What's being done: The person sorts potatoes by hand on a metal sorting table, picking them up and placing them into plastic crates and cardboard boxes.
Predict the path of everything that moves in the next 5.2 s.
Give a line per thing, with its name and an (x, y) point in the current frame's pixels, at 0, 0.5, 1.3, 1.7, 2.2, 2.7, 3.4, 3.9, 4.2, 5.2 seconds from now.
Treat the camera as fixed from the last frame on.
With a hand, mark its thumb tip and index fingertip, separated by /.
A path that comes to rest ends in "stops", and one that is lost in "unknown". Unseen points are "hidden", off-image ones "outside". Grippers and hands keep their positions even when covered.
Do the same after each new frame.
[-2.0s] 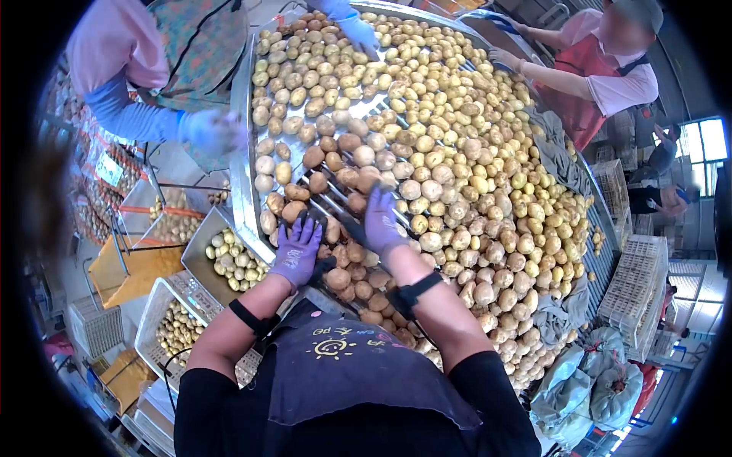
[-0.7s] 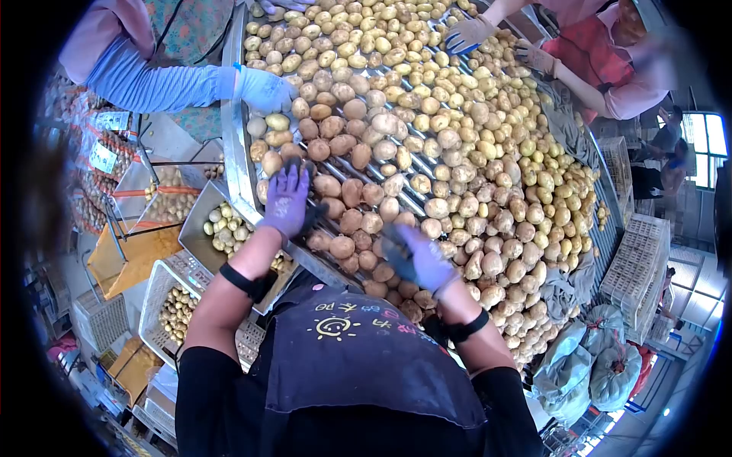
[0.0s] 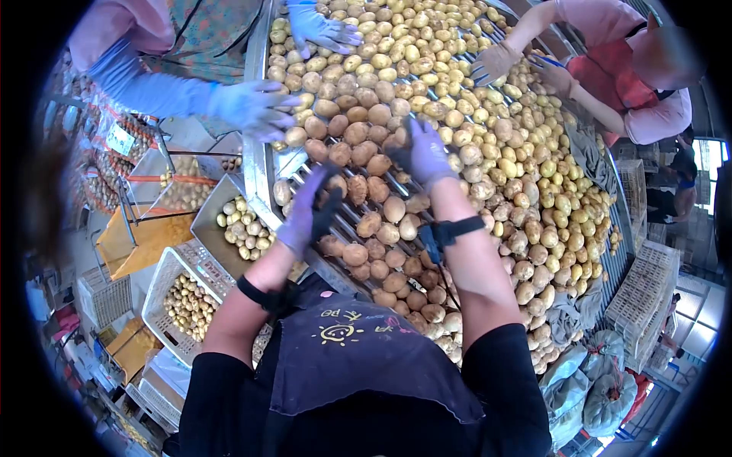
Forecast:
large reddish-brown potato: (357, 190) (339, 218) hidden hidden hidden hidden hidden hidden hidden hidden
small brown potato: hidden hidden hidden hidden hidden (397, 168) (335, 220) hidden hidden hidden
left hand: (335, 190)/(332, 167) (321, 199)/(351, 198) (235, 309)/(242, 312) (349, 249)/(350, 218) (324, 159)/(337, 129) (353, 208)/(350, 184) (320, 207)/(344, 202) (164, 201)/(175, 198) (263, 216)/(254, 196) (339, 185)/(336, 155)
right hand: (395, 144)/(410, 123) (392, 177)/(389, 166) (421, 208)/(423, 195) (387, 269)/(395, 241) (385, 247)/(400, 214) (410, 169)/(413, 165) (375, 217)/(373, 186) (384, 226)/(382, 210) (395, 263)/(408, 236) (446, 236)/(467, 214)

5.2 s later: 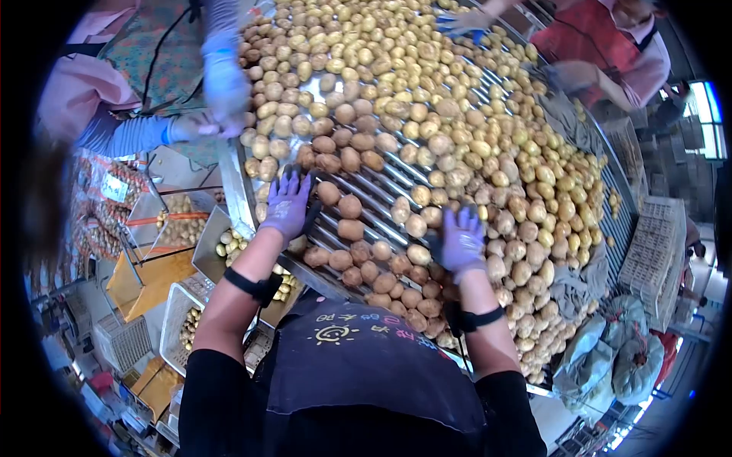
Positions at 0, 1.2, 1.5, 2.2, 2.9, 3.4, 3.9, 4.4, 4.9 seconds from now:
small yellow potato: hidden hidden (371, 246) (340, 253) (342, 256) (341, 255) (243, 289) hidden hidden
blemished yellow potato: hidden hidden hidden (400, 222) (390, 238) hidden hidden hidden hidden
oval brown potato: hidden hidden hidden hidden hidden hidden (330, 230) (276, 260) (302, 275)
left hand: (314, 198)/(307, 169) (359, 247)/(364, 226) (368, 240)/(381, 237) (343, 233)/(365, 231) (345, 237)/(364, 230) (346, 243)/(362, 231) (257, 287)/(257, 269) (203, 314)/(205, 301) (288, 259)/(316, 259)
right hand: (427, 229)/(445, 203) (469, 214)/(471, 202) (399, 232)/(403, 209) (417, 214)/(399, 200) (406, 220)/(387, 213) (408, 181)/(406, 160) (334, 218)/(325, 217) (301, 230)/(268, 241) (299, 288)/(286, 246)

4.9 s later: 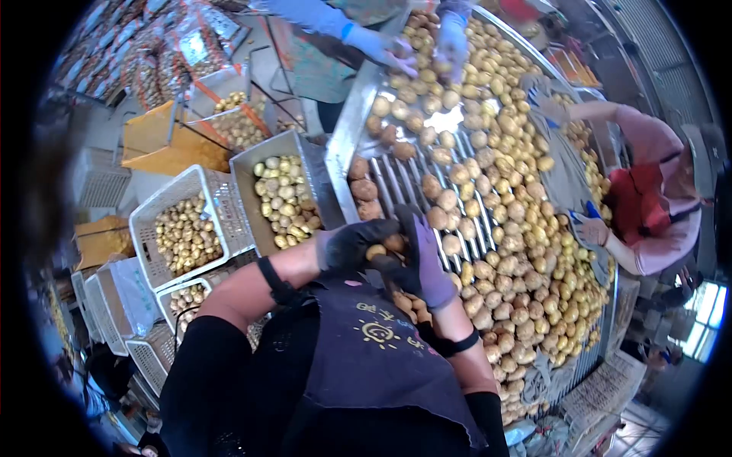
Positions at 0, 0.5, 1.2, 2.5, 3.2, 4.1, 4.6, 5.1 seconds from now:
left hand: (392, 221)/(412, 237) (225, 118)/(238, 122) (399, 241)/(422, 226) (373, 180)/(379, 160) (407, 207)/(414, 180) (412, 216)/(420, 195) (392, 225)/(403, 227) (245, 209)/(244, 206)
right hand: (381, 251)/(399, 210) (413, 252)/(418, 231) (426, 280)/(457, 249) (489, 255)/(496, 246) (431, 275)/(439, 255) (498, 218)/(505, 219) (421, 231)/(440, 204) (405, 242)/(410, 218)

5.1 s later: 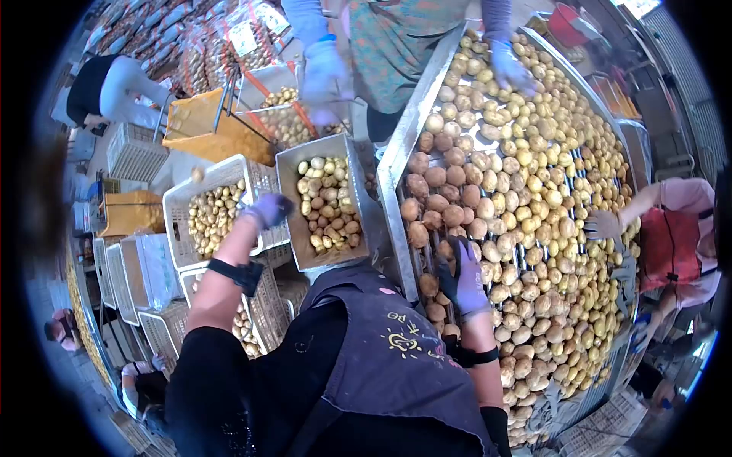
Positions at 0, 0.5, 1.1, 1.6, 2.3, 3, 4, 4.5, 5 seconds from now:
large brown potato: hidden hidden hidden hidden hidden (476, 259) (470, 266) (442, 248) (241, 284)
oblong brown potato: hidden hidden hidden hidden hidden hidden (487, 254) (451, 223) hidden
left hand: (290, 206)/(288, 203) (469, 260)/(484, 232) (472, 201)/(485, 176) (451, 220)/(459, 187) (456, 274)/(478, 256) (482, 262)/(496, 250) (488, 233)/(497, 255) (454, 242)/(467, 227) (244, 273)/(240, 274)
right hand: (445, 259)/(454, 237) (489, 287)/(517, 273) (487, 264)/(504, 243) (508, 296)/(535, 277) (549, 305)/(560, 298) (549, 246)/(566, 237) (581, 287)/(588, 288) (471, 259)/(481, 233) (406, 256)/(405, 232)

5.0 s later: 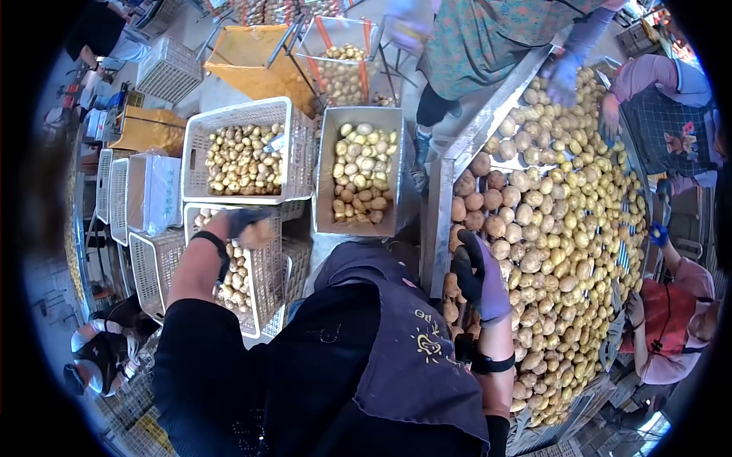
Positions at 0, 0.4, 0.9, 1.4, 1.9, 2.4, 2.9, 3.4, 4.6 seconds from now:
left hand: (263, 222)/(257, 222) (337, 223)/(338, 223) (496, 255)/(512, 231) (514, 166)/(521, 143) (489, 256)/(509, 240) (506, 178)/(519, 161) (487, 216)/(504, 195) (472, 254)/(492, 233) (451, 207)/(461, 211)
right hand: (457, 256)/(462, 232) (469, 275)/(476, 255) (529, 295)/(546, 289) (547, 281)/(558, 273) (477, 312)/(501, 301) (501, 308)/(507, 293) (516, 239)/(536, 227) (487, 296)/(503, 280) (515, 270)/(522, 258)

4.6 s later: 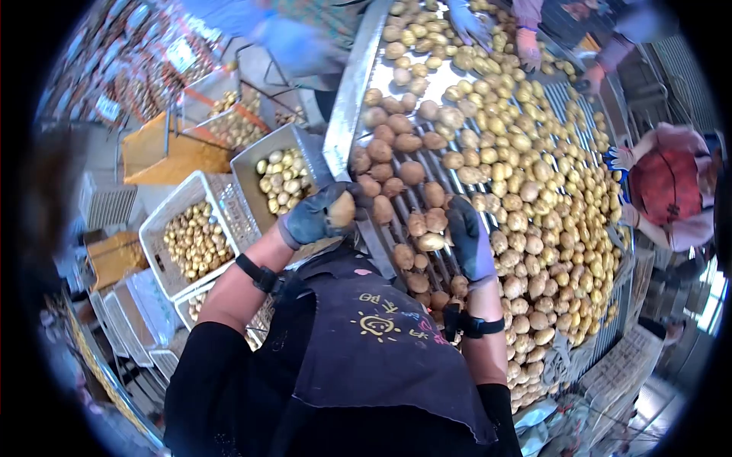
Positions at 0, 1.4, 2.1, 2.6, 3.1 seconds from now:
left hand: (338, 194)/(356, 190) (412, 136)/(423, 113) (409, 197)/(415, 168) (413, 246)/(437, 235) (397, 160)/(416, 142)
right hand: (448, 214)/(453, 198) (491, 239)/(499, 227) (476, 317)/(499, 297) (447, 289)/(471, 269) (480, 277)/(493, 266)

